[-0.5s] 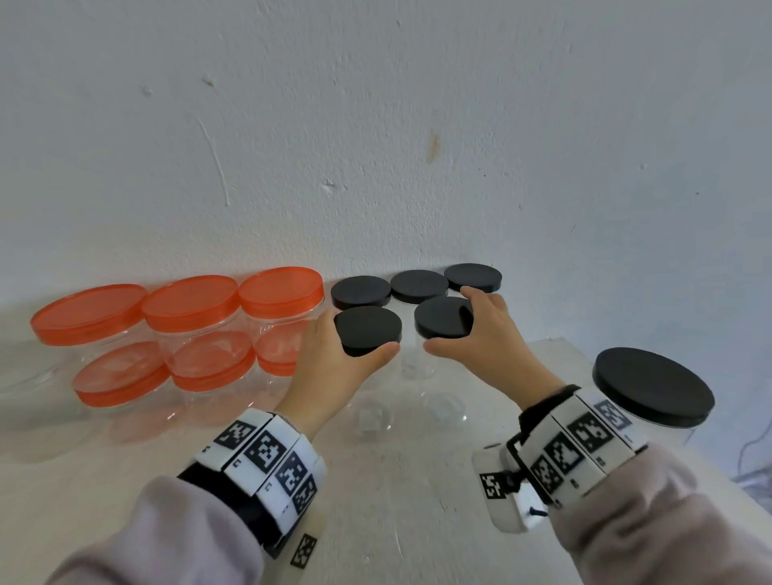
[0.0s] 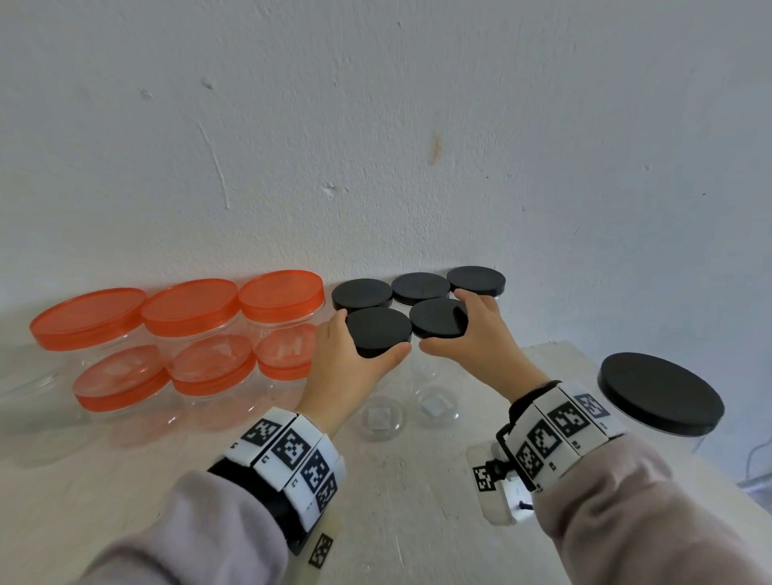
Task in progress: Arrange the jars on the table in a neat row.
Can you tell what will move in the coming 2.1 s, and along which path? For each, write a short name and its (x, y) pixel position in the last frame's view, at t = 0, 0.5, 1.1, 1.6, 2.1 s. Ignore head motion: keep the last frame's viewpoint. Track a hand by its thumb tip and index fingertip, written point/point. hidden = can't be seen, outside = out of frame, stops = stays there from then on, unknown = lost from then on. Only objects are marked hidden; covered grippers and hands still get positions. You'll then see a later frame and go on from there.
clear jar with black lid: (653, 423) (653, 423) (614, 418) (512, 342) (500, 349)
left hand: (410, 342)/(363, 306) (407, 341)/(348, 302) (403, 346)/(349, 303) (401, 356)/(349, 302) (402, 355)/(349, 303)
right hand: (421, 342)/(449, 292) (459, 360)/(492, 276) (588, 395)/(614, 328) (493, 319)/(514, 283) (482, 331)/(501, 287)

